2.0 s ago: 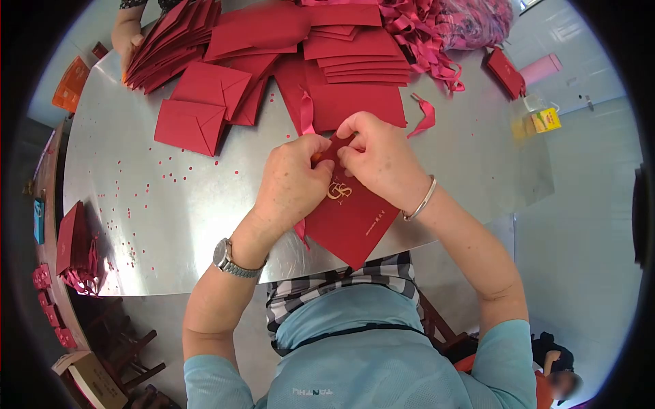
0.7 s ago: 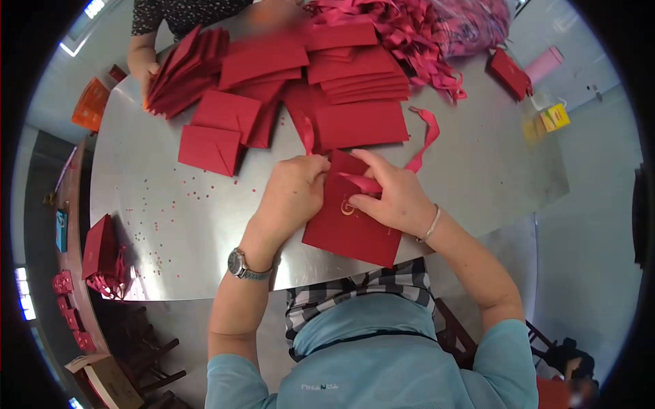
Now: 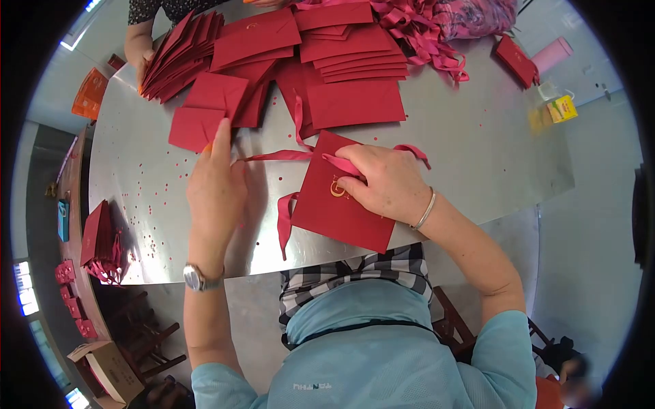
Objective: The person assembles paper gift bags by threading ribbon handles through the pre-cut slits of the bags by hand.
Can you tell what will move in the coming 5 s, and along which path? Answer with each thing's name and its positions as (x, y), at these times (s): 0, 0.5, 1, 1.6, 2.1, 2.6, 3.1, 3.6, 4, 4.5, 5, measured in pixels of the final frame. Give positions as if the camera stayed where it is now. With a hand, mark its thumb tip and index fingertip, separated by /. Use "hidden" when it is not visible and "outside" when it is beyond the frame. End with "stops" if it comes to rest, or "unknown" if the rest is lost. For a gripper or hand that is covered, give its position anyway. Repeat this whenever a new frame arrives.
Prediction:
red paper gift bag with gold logo: (348, 192) (358, 191) (360, 193) (362, 186) (364, 190) (372, 188) (368, 190) (374, 172) stops
pink satin ribbon: (346, 164) (369, 160) (376, 160) (407, 154) (365, 144) (359, 153) (356, 156) (367, 147) (362, 150) (372, 159) (367, 152)
left hand: (238, 163)/(236, 142) (249, 213)/(243, 194) (307, 218)/(297, 204) (308, 196)/(300, 192) (316, 181)/(313, 175) (318, 190)/(319, 183) (314, 192)/(320, 187) (318, 188)/(314, 188) (320, 186)/(316, 185) (322, 186)/(321, 183) (315, 185)/(318, 180)
right hand: (346, 181)/(345, 157) (419, 170)/(408, 148) (434, 194)/(426, 189) (479, 140)/(485, 126) (356, 181)/(360, 164) (340, 189)/(342, 186) (335, 190)/(339, 190) (332, 191)/(341, 190) (329, 188)/(335, 187) (331, 195)/(341, 192) (332, 197)/(334, 193)

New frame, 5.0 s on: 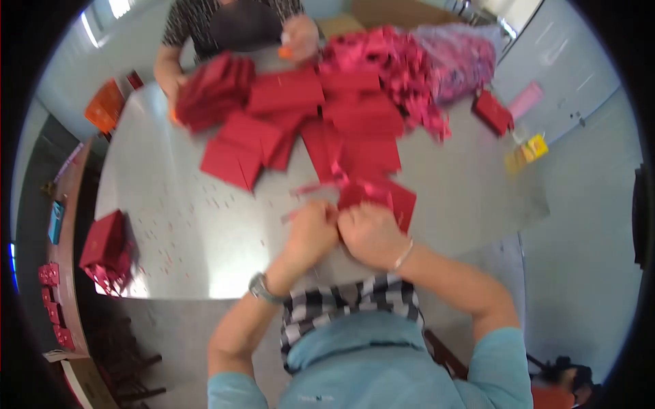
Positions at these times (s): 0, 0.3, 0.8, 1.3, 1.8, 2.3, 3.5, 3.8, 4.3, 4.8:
red paper gift bag with gold logo: (377, 213) (373, 212) (372, 209) (366, 199) (369, 202) (366, 199) (362, 204) (358, 209) stops
pink satin ribbon: (376, 192) (369, 191) (370, 193) (359, 187) (361, 186) (364, 185) (378, 204) (375, 208) (351, 194) (345, 193)
left hand: (331, 219)/(333, 215) (333, 217)/(332, 215) (333, 219)/(332, 215) (330, 218)/(330, 215) (332, 220)/(331, 214) (328, 220)/(331, 212) (321, 227)/(322, 224) (313, 235)/(315, 231) (316, 233)/(318, 227) (322, 237)/(322, 235)
right hand: (347, 227)/(349, 224) (353, 220)/(354, 216) (348, 222)/(353, 222) (346, 219)/(349, 218) (350, 214)/(355, 214) (344, 220)/(352, 221) (388, 213)/(386, 194) (384, 216)/(382, 197) (340, 233)/(348, 230) (348, 235)/(345, 235)

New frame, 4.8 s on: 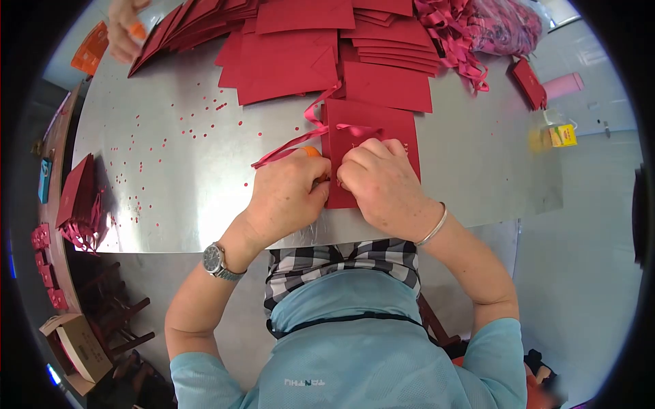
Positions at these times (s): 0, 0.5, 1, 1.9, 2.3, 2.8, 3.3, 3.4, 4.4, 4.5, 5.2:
red paper gift bag with gold logo: (370, 151) (369, 156) (360, 156) (359, 157) (359, 157) (356, 175) (509, 90) (537, 84) (528, 89) stops
pink satin ribbon: (360, 130) (370, 139) (382, 161) (318, 153) (317, 153) (320, 160) (526, 68) (556, 69) hidden hidden hidden
red paper gift bag with gold logo: (305, 14) (305, 14) (305, 14) (305, 14) (305, 14) (305, 14) (305, 14) (305, 14) (305, 14) (316, 13) (381, 89)
left hand: (322, 183)/(323, 181) (310, 178)/(315, 171) (302, 179)/(308, 173) (214, 153)/(216, 151) (212, 158)/(212, 155) (303, 212)/(291, 202) (272, 200)/(276, 178) (280, 197)/(285, 178) (301, 202)/(303, 194) (301, 204)/(300, 195) (323, 152)/(320, 131)
right hand: (357, 185)/(354, 185) (372, 192)/(363, 179) (376, 202)/(389, 144) unknown

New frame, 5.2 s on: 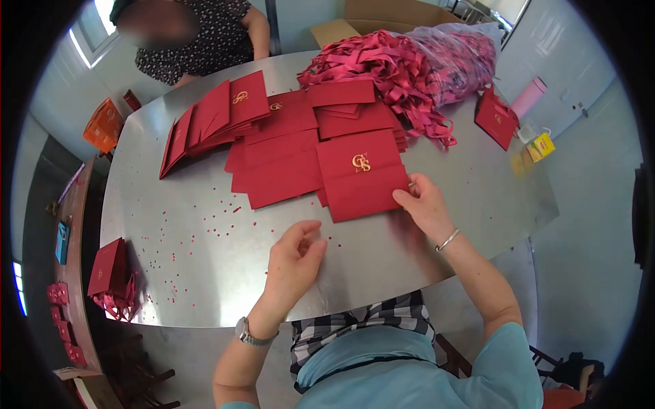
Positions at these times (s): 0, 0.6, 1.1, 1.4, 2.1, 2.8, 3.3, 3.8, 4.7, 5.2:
red paper gift bag with gold logo: (362, 175) (361, 219) (360, 228) (367, 233) (365, 236) (361, 236) (360, 235) (359, 241) (362, 244) (363, 238)
bunch of pink ribbons: (427, 120) (427, 120) (413, 101) (435, 141) (428, 151) stops
pink satin ribbon: hidden hidden hidden hidden hidden (420, 151) (373, 190) (377, 209) (363, 206) (368, 202)
left hand: (321, 243)/(317, 226) (356, 194)/(348, 176) (354, 203)/(345, 184) (360, 205)/(351, 188) (359, 207)/(350, 193) (353, 206)/(343, 197) (351, 206)/(345, 194) (355, 213)/(357, 205) (355, 212)/(354, 199) (353, 207)/(354, 193)
right hand: (396, 192)/(400, 182) (406, 214)/(409, 200) (412, 113)/(408, 105) (445, 165)/(443, 160) (439, 141)/(426, 124) (423, 139)/(415, 136) (375, 191)/(374, 184) (369, 208)/(372, 202) (366, 207)/(371, 205) (372, 201)/(369, 194)

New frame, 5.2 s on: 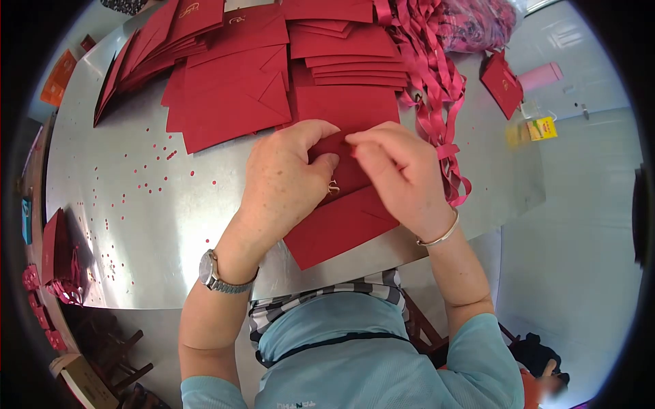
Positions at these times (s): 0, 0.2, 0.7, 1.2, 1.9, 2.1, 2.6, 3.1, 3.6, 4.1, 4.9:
red paper gift bag with gold logo: (338, 197) (341, 201) (339, 209) (349, 237) (348, 258) (349, 257) (341, 259) (334, 216) (330, 209) (324, 206) (328, 211)
pink satin ribbon: (353, 151) (360, 171) (391, 183) (416, 193) (407, 238) (396, 245) (428, 191) (369, 180) (392, 199) (403, 220) (440, 248)
left hand: (329, 155)/(332, 134) (333, 159)/(336, 137) (345, 165)/(356, 147) (367, 185)/(363, 173) (380, 229)/(382, 206) (379, 232)/(380, 212) (373, 212)/(378, 194) (337, 163)/(336, 154) (332, 153)/(329, 146) (324, 145)/(320, 141) (327, 151)/(320, 143)
right hand: (359, 150)/(356, 140) (364, 156)/(359, 141) (365, 151)/(364, 130) (384, 135)/(384, 136) (402, 200)/(405, 184) (395, 208)/(409, 195) (391, 114)/(393, 109) (413, 157)/(394, 133) (423, 232)/(425, 230) (439, 286)/(431, 249) (462, 309)/(465, 265)

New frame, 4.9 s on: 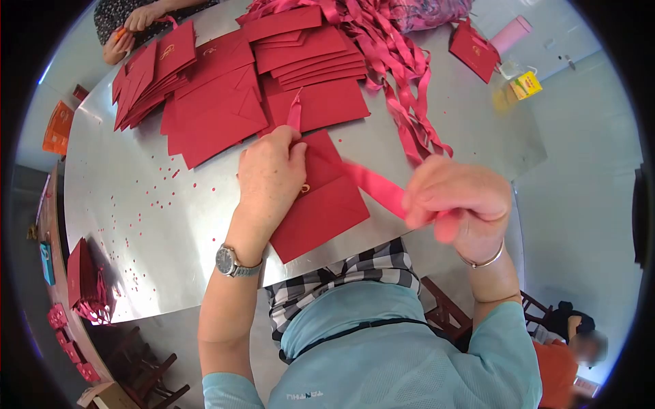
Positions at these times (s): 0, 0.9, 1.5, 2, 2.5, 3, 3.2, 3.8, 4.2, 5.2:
red paper gift bag with gold logo: (312, 196) (297, 209) (313, 211) stops
pink satin ribbon: (379, 189) (321, 165) (326, 166) (322, 169) (323, 169) (317, 168) stops
left hand: (300, 144)/(294, 139) (259, 206)/(253, 195) (267, 212)/(271, 202) (270, 212)/(272, 201) (267, 209)/(270, 202) (261, 206)/(265, 200) (259, 205)/(263, 202) (258, 212)/(261, 209) (265, 220)/(266, 215) (269, 223)/(268, 216)
right hand: (422, 248)/(410, 201) (308, 218)/(305, 205) (286, 206)/(294, 202) (289, 203)/(292, 199) (284, 206)/(290, 200) (284, 208)/(286, 208) (282, 209)/(285, 211) (276, 207)/(276, 198) (281, 213)/(281, 208) (279, 216)/(280, 200)

